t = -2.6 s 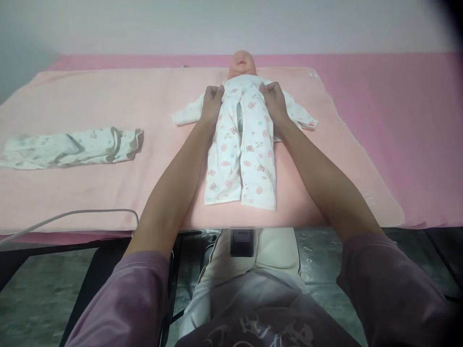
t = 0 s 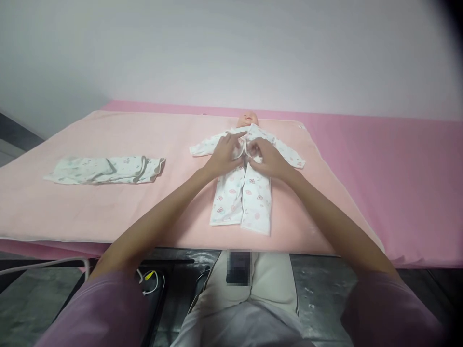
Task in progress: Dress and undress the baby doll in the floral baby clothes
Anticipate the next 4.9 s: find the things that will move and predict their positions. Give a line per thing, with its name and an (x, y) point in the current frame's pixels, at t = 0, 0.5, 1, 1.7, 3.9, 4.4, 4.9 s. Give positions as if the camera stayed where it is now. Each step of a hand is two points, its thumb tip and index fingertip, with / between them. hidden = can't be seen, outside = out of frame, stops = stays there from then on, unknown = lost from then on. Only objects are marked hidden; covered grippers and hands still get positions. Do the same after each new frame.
left hand: (247, 158)/(248, 137) (233, 165)/(244, 161) (225, 166)/(234, 157) (245, 146)/(245, 143) (244, 145)/(242, 145) (244, 144)/(242, 143) (248, 140)/(241, 144)
right hand: (251, 159)/(251, 152) (236, 135)/(243, 137) unknown

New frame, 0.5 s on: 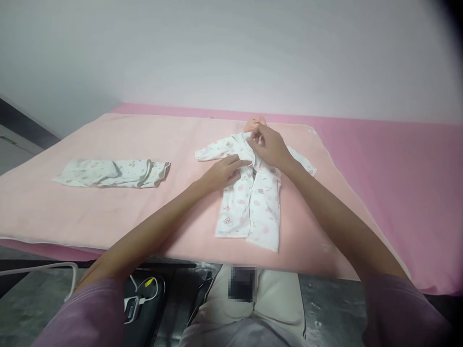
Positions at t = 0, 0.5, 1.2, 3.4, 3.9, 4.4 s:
left hand: (239, 172)/(251, 168) (231, 172)/(241, 164) (253, 152)/(252, 149) (251, 151)/(250, 150) (251, 150)/(249, 149) (256, 145)/(249, 149)

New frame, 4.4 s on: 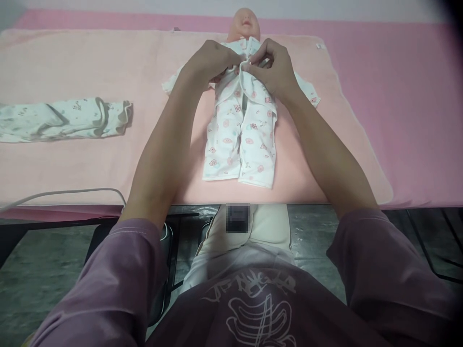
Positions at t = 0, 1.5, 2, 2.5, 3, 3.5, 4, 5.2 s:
white floral baby shirt: (244, 74) (246, 69) (242, 78) (242, 76) (243, 77) (242, 78) (242, 78) (243, 85)
left hand: (242, 60)/(231, 68) (234, 54)/(230, 48) (238, 57)/(232, 52) (242, 55)/(229, 48) (240, 52)/(228, 49) (241, 50)/(230, 51) (247, 48)/(237, 50) (238, 41)/(239, 41)
right hand: (241, 68)/(256, 63) (250, 43)/(252, 37) (243, 52)/(247, 37) (244, 49)/(251, 46) (241, 47)/(249, 45) (241, 52)/(245, 46) (236, 51)/(248, 49) (246, 43)/(249, 41)

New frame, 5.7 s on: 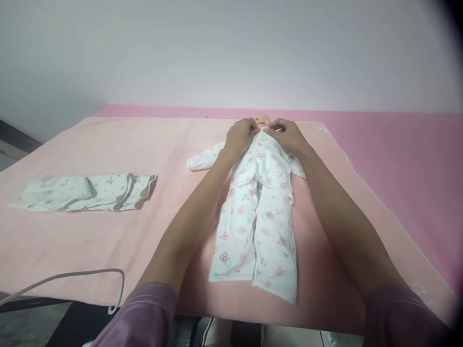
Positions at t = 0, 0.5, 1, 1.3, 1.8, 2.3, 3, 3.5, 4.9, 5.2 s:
left hand: (256, 131)/(258, 133) (261, 129)/(262, 131) (260, 130)/(259, 132) (260, 131)/(258, 129) (261, 135)/(259, 137) (261, 136)/(258, 137) (254, 141)/(253, 138) (255, 139)/(255, 137) (228, 190)/(226, 183) (226, 190)/(222, 182)
right hand: (263, 131)/(268, 130) (261, 129)/(264, 134) (261, 134)/(266, 136) (261, 134)/(265, 136) (261, 134)/(266, 131) (266, 134)/(268, 130) (260, 136)/(263, 138) (267, 122)/(269, 124) (292, 200)/(296, 190) (293, 204)/(296, 194)

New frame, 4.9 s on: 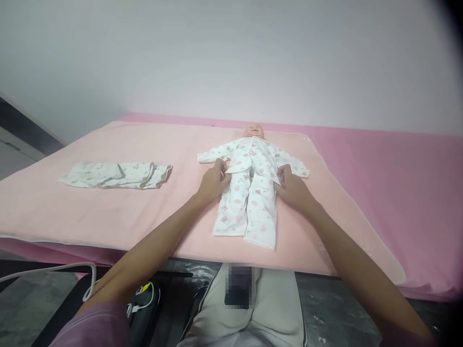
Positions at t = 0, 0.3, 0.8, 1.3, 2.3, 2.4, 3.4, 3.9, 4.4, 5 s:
black smartphone: (239, 286) (239, 286) (239, 286) (239, 286) (239, 286) (239, 286) (239, 286) (239, 286) (239, 286) (249, 284)
left hand: (228, 176)/(226, 171) (226, 177)/(224, 170) (224, 175)/(225, 168) (235, 182)/(243, 170) (222, 249)/(221, 236) (231, 252)/(228, 236) (211, 163)/(207, 151) (203, 164)/(199, 158) (221, 284)/(230, 272) (238, 269)/(244, 259)
right hand: (276, 185)/(279, 177) (276, 188)/(279, 181) (277, 184)/(286, 187) (264, 191)/(256, 180) (266, 244)/(269, 237) (271, 245)/(275, 237) (293, 172)/(298, 158) (307, 156)/(312, 138) (259, 285)/(259, 285) (246, 283)/(251, 264)

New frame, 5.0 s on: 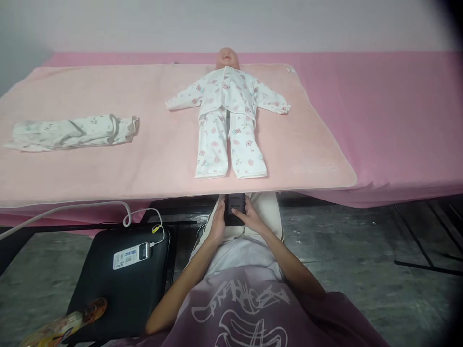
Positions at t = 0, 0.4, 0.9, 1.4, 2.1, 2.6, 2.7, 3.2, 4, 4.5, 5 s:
left hand: (224, 200)/(230, 195) (225, 205)/(231, 198) (226, 205)/(231, 198) (227, 208)/(231, 197) (230, 208)/(232, 198) (228, 206)/(231, 197) (229, 206)/(232, 198) (234, 209)/(232, 199) (236, 219)/(233, 199) (237, 221)/(232, 199) (233, 212)/(234, 198)
right hand: (232, 209)/(236, 197) (233, 209)/(237, 198) (231, 208)/(238, 195) (241, 208)/(238, 198) (237, 213)/(239, 198) (238, 210)/(239, 200) (240, 210)/(240, 200) (241, 211)/(240, 200) (243, 210)/(241, 200) (239, 209)/(241, 201) (238, 213)/(241, 198)

